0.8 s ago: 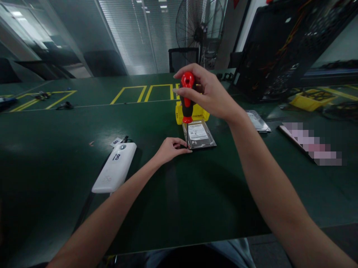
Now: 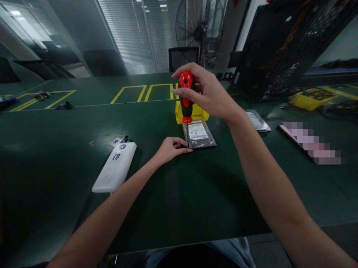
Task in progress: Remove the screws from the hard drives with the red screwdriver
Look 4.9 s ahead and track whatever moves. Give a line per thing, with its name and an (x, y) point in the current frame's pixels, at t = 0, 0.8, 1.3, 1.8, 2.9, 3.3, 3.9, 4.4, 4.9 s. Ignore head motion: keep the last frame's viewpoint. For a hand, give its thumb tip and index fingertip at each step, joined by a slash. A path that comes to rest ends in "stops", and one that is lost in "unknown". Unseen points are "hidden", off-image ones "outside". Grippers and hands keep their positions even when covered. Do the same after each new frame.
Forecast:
red and black screwdriver: (187, 108) (186, 108) (185, 108) (184, 108) (185, 110) (187, 108) (249, 116) (249, 147) (252, 148)
left hand: (191, 151)/(189, 148) (191, 150)/(189, 148) (191, 150)/(188, 148) (191, 151)/(189, 147) (191, 150)/(190, 148) (192, 150)/(189, 148) (190, 120)/(190, 120) (197, 113)/(195, 114) (203, 114)/(203, 112)
right hand: (176, 92)/(173, 81) (175, 92)/(173, 81) (173, 93)/(171, 82) (169, 96)/(171, 85) (165, 99)/(173, 85) (166, 98)/(175, 83) (233, 86)/(237, 90) (226, 129)/(226, 131) (231, 130)/(231, 128)

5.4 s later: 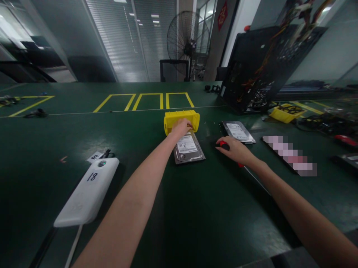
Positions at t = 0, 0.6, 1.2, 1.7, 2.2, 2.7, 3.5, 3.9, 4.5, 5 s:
red and black screwdriver: (239, 163) (225, 147) (222, 147) (222, 147) (221, 147) (221, 147) (221, 147) (224, 148) (199, 126) (184, 124)
left hand: (192, 128)/(193, 128) (191, 128)/(192, 127) (179, 148)/(179, 148) (175, 163)/(174, 163) (177, 166)/(176, 163) stops
right hand: (218, 148)/(216, 144) (218, 149)/(216, 145) (217, 151)/(216, 146) (217, 151)/(216, 146) (216, 151)/(216, 146) (217, 151)/(216, 146) (216, 151)/(215, 146) (216, 152)/(220, 144) (197, 116)/(196, 104) (182, 117)/(181, 98)

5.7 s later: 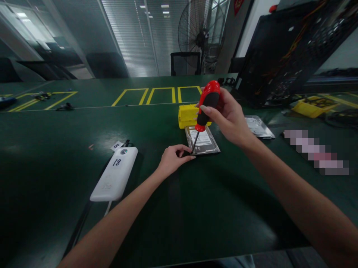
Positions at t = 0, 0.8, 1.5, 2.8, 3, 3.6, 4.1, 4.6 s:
red and black screwdriver: (204, 115) (201, 117) (194, 115) (198, 119) stops
right hand: (202, 111)/(201, 92) (199, 115)/(197, 91) (184, 115)/(183, 82) (195, 87)/(178, 95) (191, 92)/(180, 96) (195, 84)/(182, 101) (189, 89)/(182, 99) (197, 84)/(185, 102)

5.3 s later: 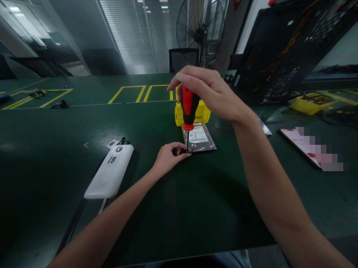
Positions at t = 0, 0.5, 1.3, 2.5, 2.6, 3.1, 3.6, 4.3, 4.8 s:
right hand: (180, 76)/(172, 94) (178, 82)/(171, 96) (177, 82)/(171, 94) (172, 90)/(172, 91) (174, 89)/(171, 91) (179, 76)/(172, 96) (175, 87)/(164, 86) (173, 89)/(174, 94) (177, 72)/(171, 94)

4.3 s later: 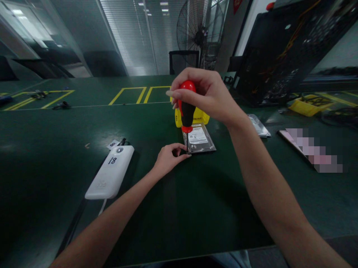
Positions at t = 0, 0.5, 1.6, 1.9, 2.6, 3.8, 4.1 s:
right hand: (173, 94)/(175, 97) (178, 78)/(172, 98) (178, 83)/(181, 96) (183, 80)/(181, 94) (179, 88)/(181, 92) (178, 86)/(177, 97) (178, 89)/(184, 95)

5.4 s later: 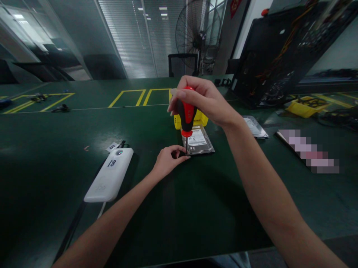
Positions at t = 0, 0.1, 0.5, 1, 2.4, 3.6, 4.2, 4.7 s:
right hand: (175, 92)/(180, 102) (175, 92)/(183, 101) (175, 92)/(171, 100) (182, 80)/(172, 101) (175, 88)/(165, 94) (174, 97)/(175, 101) (173, 95)/(173, 101) (173, 97)/(177, 101)

